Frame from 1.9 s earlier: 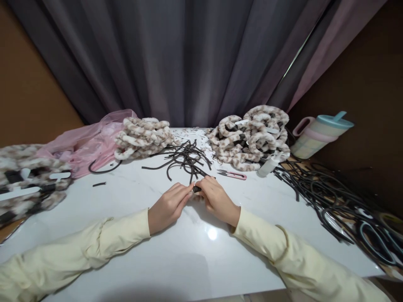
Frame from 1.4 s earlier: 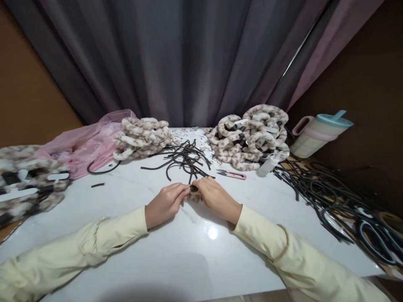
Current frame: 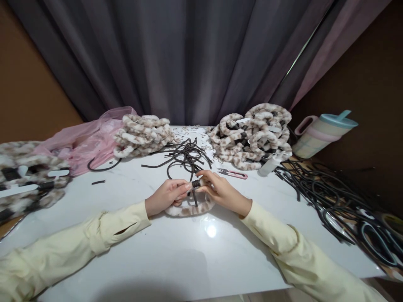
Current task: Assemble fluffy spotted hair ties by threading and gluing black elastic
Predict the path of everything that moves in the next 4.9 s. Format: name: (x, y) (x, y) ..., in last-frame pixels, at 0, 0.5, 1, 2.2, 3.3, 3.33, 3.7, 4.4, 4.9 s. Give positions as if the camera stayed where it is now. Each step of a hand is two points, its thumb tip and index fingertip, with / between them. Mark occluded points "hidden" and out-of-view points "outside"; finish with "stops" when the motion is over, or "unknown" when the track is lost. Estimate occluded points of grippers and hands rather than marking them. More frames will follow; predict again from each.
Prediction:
fluffy spotted hair tie with black elastic wrap: (190, 201) (193, 198) (194, 198) (194, 199) (194, 203) (194, 203) (194, 205) (193, 204) (195, 209)
left hand: (194, 185)/(188, 194) (188, 191)/(190, 195) (187, 192)/(192, 194) (187, 192)/(192, 194) (189, 195)/(192, 197) (188, 195)/(192, 197) (189, 193)/(192, 198) (189, 187)/(190, 195) (192, 194)/(192, 201)
right hand: (199, 186)/(196, 177) (210, 187)/(198, 187) (208, 190)/(197, 188) (206, 195)/(192, 187) (197, 190)/(191, 192) (197, 191)/(191, 192) (200, 191)/(190, 191) (203, 192)/(193, 194) (196, 186)/(192, 190)

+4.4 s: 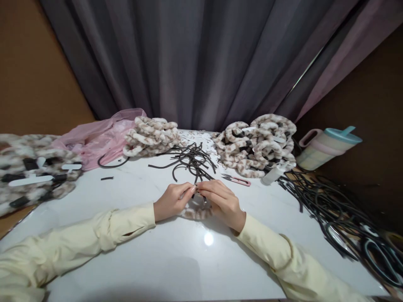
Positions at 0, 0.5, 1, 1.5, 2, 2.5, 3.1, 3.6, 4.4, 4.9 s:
fluffy spotted hair tie with black elastic wrap: (197, 206) (199, 211) (194, 208) (195, 208) (193, 205) (192, 200) (199, 206) stops
left hand: (194, 190)/(194, 197) (196, 197)/(196, 204) (195, 191)/(192, 200) (196, 190)/(198, 187) (200, 188)/(191, 198) (197, 184)/(191, 193) (194, 196)/(199, 195) (193, 194)/(196, 199) (193, 199)/(196, 200) (194, 193)/(195, 199)
right hand: (208, 195)/(198, 196) (200, 189)/(197, 192) (201, 195)/(192, 190) (208, 198)/(195, 191) (210, 197)/(195, 186) (210, 189)/(203, 180) (207, 193)/(201, 190) (205, 197)/(196, 192) (203, 194)/(199, 194) (206, 191)/(199, 189)

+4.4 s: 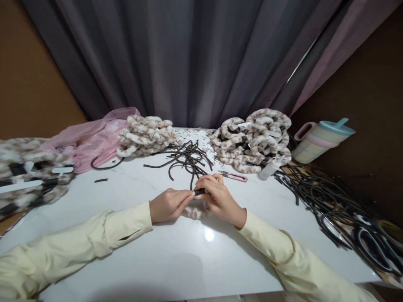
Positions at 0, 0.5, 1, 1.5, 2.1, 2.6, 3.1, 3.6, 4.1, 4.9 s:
fluffy spotted hair tie with black elastic wrap: (195, 206) (194, 206) (190, 208) (191, 208) (194, 209) (195, 210) (195, 210) (195, 208) (187, 205) (190, 211)
left hand: (189, 197)/(193, 198) (190, 192)/(191, 197) (195, 188)/(188, 199) (196, 189)/(188, 199) (194, 191)/(192, 199) (192, 194)/(191, 203) (191, 194)/(197, 198) (190, 197)/(194, 200) (196, 183)/(199, 194) (200, 195)/(198, 197)
right hand: (200, 192)/(195, 192) (202, 189)/(195, 187) (198, 196)/(194, 194) (199, 196)/(195, 194) (203, 198)/(200, 199) (203, 192)/(198, 195) (202, 189)/(193, 191) (194, 191)/(193, 192) (200, 193)/(197, 186) (199, 198)/(200, 183)

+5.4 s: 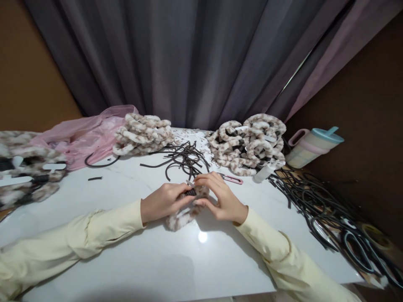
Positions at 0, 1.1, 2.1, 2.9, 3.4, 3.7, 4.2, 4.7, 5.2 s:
fluffy spotted hair tie with black elastic wrap: (187, 208) (187, 212) (187, 216) (187, 214) (189, 210) (188, 209) (187, 214) (195, 201) (197, 200)
left hand: (193, 197)/(193, 195) (199, 197)/(190, 196) (196, 193)/(193, 200) (198, 194)/(198, 200) (198, 188)/(190, 196) (200, 191)/(191, 200) (199, 193)/(189, 202) (190, 197)/(192, 202) (192, 196)/(186, 207)
right hand: (197, 200)/(195, 188) (197, 194)/(195, 191) (200, 194)/(196, 195) (203, 194)/(192, 192) (201, 191)/(197, 184) (202, 194)/(195, 190) (202, 197)/(192, 189) (200, 194)/(196, 196) (203, 197)/(198, 198)

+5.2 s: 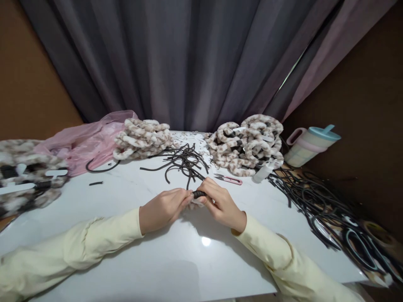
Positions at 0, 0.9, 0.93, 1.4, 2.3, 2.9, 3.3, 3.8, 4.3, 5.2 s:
fluffy spotted hair tie with black elastic wrap: (196, 201) (190, 212) (190, 212) (188, 213) (193, 208) (185, 212) (185, 214) (184, 213) (182, 209) (191, 205)
left hand: (190, 197)/(185, 209) (196, 196)/(187, 206) (196, 196)/(188, 206) (197, 195)/(189, 203) (192, 194)/(190, 201) (194, 186)/(180, 191) (195, 190)/(181, 193) (194, 189)/(178, 192) (195, 192)/(178, 195) (192, 196)/(182, 206)
right hand: (201, 198)/(197, 200) (198, 195)/(196, 195) (199, 195)/(196, 195) (201, 197)/(193, 198) (200, 190)/(198, 183) (198, 198)/(193, 197) (189, 201)/(192, 196) (198, 196)/(192, 196) (197, 200)/(194, 201) (202, 191)/(195, 187)

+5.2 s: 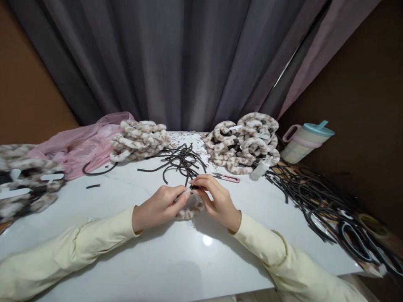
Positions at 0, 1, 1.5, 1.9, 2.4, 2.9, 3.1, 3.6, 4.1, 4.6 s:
fluffy spotted hair tie with black elastic wrap: (189, 205) (182, 203) (185, 201) (188, 202) (191, 197) (190, 191) (192, 183) stops
left hand: (189, 196)/(180, 206) (199, 198)/(193, 211) (192, 183)/(195, 198) (193, 187)/(191, 198) (191, 184)/(189, 192) (190, 180)/(187, 187) (189, 176)/(185, 185) (191, 183)/(190, 193) stops
right hand: (199, 190)/(192, 186) (195, 200)/(186, 187) (188, 191)/(195, 202) (188, 197)/(194, 207) (198, 202)/(193, 200) (191, 193)/(192, 197) (186, 201)/(191, 206) (195, 196)/(189, 194) (261, 178)/(262, 181) (251, 171)/(249, 171)

